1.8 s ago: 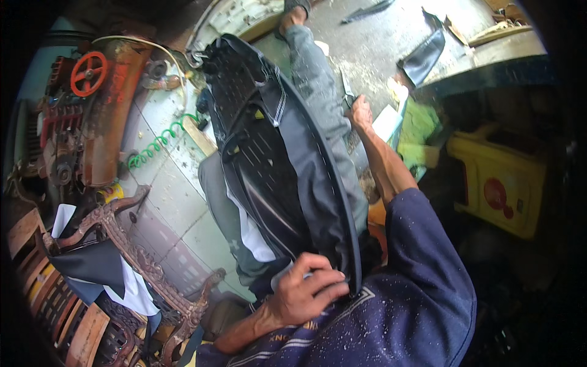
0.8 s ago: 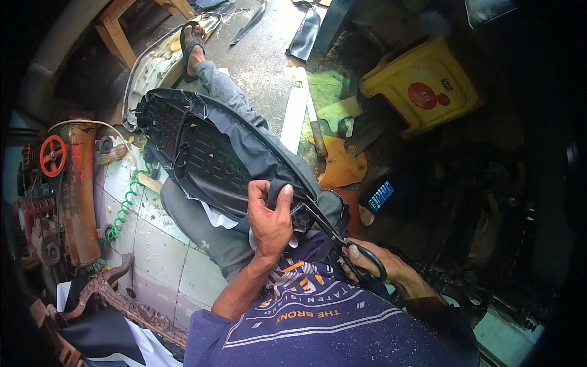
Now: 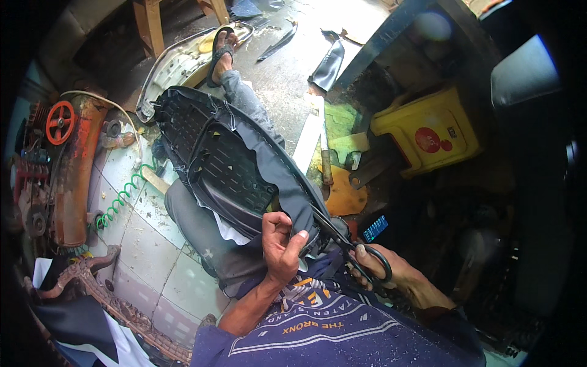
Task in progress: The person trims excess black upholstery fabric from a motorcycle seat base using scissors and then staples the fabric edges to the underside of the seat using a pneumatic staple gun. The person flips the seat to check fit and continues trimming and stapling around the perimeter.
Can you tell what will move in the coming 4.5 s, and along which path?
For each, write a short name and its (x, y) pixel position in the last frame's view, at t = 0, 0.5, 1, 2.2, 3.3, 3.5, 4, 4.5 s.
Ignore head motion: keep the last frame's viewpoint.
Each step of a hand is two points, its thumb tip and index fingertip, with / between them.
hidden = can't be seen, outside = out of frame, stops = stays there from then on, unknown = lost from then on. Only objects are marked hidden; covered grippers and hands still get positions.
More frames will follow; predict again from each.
black motorcycle seat: (237, 170) (237, 170) (239, 170) (239, 169) (234, 164) (232, 162) (227, 165) (223, 165)
large black scissors: (356, 250) (354, 251) (368, 221) (356, 214) (305, 159) (279, 137) (265, 128) (259, 124)
left hand: (303, 236)/(288, 222) (301, 233)/(284, 216) (299, 233)/(284, 218) (281, 194)/(288, 194) (288, 211)/(292, 223) (288, 215)/(295, 225) (285, 225)/(289, 233) (283, 228)/(288, 237)
right hand: (351, 245)/(353, 271) (354, 249)/(355, 272) (370, 220)/(371, 245) (353, 219)/(366, 238) (292, 153)/(323, 183) (263, 132)/(305, 158) (249, 126)/(295, 147) (243, 123)/(287, 142)

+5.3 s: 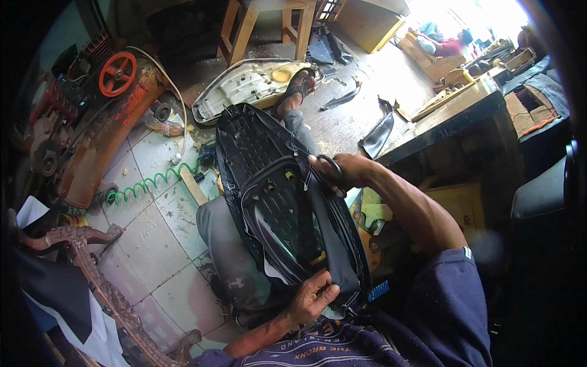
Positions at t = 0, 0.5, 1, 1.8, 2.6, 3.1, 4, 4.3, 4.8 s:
black motorcycle seat: (289, 202) (286, 196) (287, 185) (285, 174) (286, 172) (287, 170) (284, 175) (283, 175) (272, 182)
large black scissors: (319, 165) (326, 164) (332, 160) (342, 156) (315, 125) (328, 126) (279, 83) (283, 75) (308, 113)
left hand: (338, 286)/(327, 294) (342, 298)/(343, 296) (350, 313)/(344, 311) (351, 319)/(348, 319) (351, 325)/(360, 321) (349, 325)/(353, 324) (358, 326)/(350, 323) (354, 325)/(355, 321) (219, 150)/(207, 158)
right hand: (310, 159)/(335, 188) (313, 153)/(336, 187) (320, 152)/(345, 186) (327, 144)/(355, 187) (302, 118)/(332, 146) (309, 109)/(336, 147) (265, 79)/(284, 101) (267, 77)/(292, 95) (297, 124)/(300, 125)

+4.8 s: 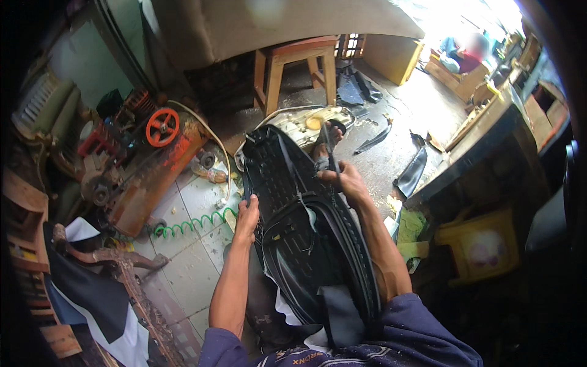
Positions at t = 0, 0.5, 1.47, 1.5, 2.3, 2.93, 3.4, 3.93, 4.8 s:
black motorcycle seat: (305, 225) (300, 249) (319, 282) (320, 282) (326, 280) (325, 281) (325, 288) (338, 302) (334, 304)
large black scissors: (331, 161) (368, 248) (380, 291) (381, 291) (387, 285) (395, 280) (409, 286) (433, 309) (445, 293)
left hand: (254, 197)/(245, 203) (285, 207)/(272, 194) (381, 249)/(382, 253) (381, 251)/(382, 254) (380, 264)/(383, 260) (379, 272)/(381, 275) (384, 306)/(378, 306) outside outside
right hand: (321, 172)/(326, 172) (352, 260)/(359, 254) (391, 288)/(363, 298) (393, 286)/(364, 296) (396, 279)/(371, 291) (405, 274)/(383, 286) (420, 278)/(402, 293) (442, 301)/(424, 321) (447, 297)/(445, 305)

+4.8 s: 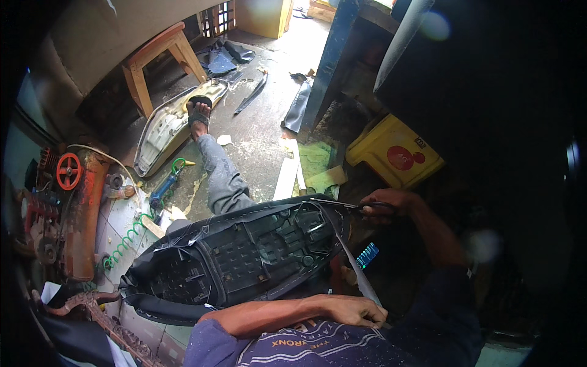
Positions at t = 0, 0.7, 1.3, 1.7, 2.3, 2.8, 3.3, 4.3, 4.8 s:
black motorcycle seat: (238, 257) (236, 258) (211, 252) (206, 246) (203, 242) (199, 251) (201, 259) stops
large black scissors: (360, 207) (337, 191) (303, 213) (289, 214) (288, 212) hidden hidden hidden (336, 203)
left hand: (375, 334)/(367, 330) (304, 231)/(285, 206) (275, 255)/(272, 238) (278, 252)/(269, 235) (264, 249)/(251, 230) (267, 248)/(256, 234) (280, 247)/(268, 234) stops
right hand: (362, 210)/(369, 220) (328, 204)/(330, 196) (299, 224)/(311, 218) (281, 232)/(281, 227) (284, 217)/(286, 208) (286, 227)/(291, 221) (312, 213)/(312, 212) (300, 238)/(305, 245) (292, 229)/(296, 227)

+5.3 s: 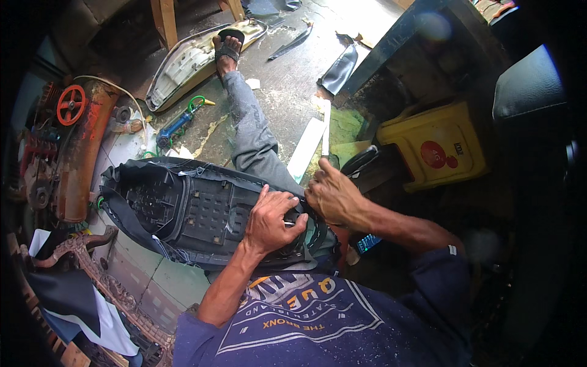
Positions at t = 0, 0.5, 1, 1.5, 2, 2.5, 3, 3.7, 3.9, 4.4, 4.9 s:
black motorcycle seat: (211, 215) (213, 214) (207, 208) (194, 235) (179, 235) (196, 221) (194, 221) (191, 219) (191, 220) (187, 220) (194, 221)
large black scissors: (350, 167) (345, 173) hidden hidden hidden hidden hidden hidden hidden hidden (336, 211)
blue pneumatic staple gun with green hose: (174, 128) (174, 128) (174, 128) (176, 128) (174, 73) (322, 183) (318, 205) (316, 200) (324, 197) (321, 210) (350, 225)
left hand: (304, 219)/(296, 203) (304, 221)/(296, 204) (316, 233)/(307, 215) (326, 210)/(322, 194) (313, 210)/(302, 192) (296, 244)/(285, 223) (297, 243)/(284, 226) (297, 239)/(283, 230) (296, 235)/(282, 229) (296, 240)/(286, 227) (296, 232)/(294, 209)
right hand: (313, 203)/(321, 198) (311, 201)/(316, 198) (312, 181)/(315, 174) (182, 138)/(169, 132) (172, 74)/(172, 79) (334, 179)/(308, 181) (329, 210)/(312, 203) (328, 201)/(313, 195) (338, 200)/(323, 192) (332, 211)/(318, 201) (364, 224)/(352, 214)

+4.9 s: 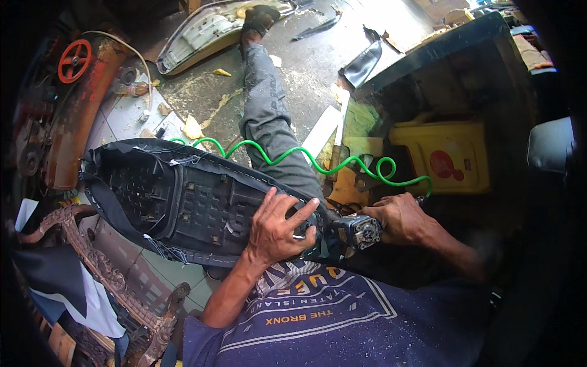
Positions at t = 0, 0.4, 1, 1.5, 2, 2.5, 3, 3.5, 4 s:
black motorcycle seat: (202, 204) (206, 209) (205, 209) (205, 210) (199, 206) (209, 208) (219, 208) (216, 215) (213, 216)
large black scissors: (347, 207) (347, 207) hidden hidden hidden hidden hidden (347, 209) (380, 244)
blue pneumatic staple gun with green hose: (365, 229) (360, 242) (355, 231) (357, 221) (342, 217) (339, 117) (326, 132) stops
left hand: (309, 228)/(311, 205) (308, 233)/(310, 215) (308, 233)/(308, 217) (308, 233)/(302, 219) (307, 235)/(302, 220) (309, 239)/(301, 223) (306, 240)/(298, 223) (307, 241)/(311, 224) (306, 240)/(312, 227)
right hand: (376, 230)/(367, 218) (367, 249)/(359, 236) (360, 242)/(353, 229) (361, 224)/(351, 209) (352, 222)/(338, 206) (339, 112)/(338, 113) (325, 204)/(328, 198) (343, 202)/(343, 197) (341, 240)/(341, 236)

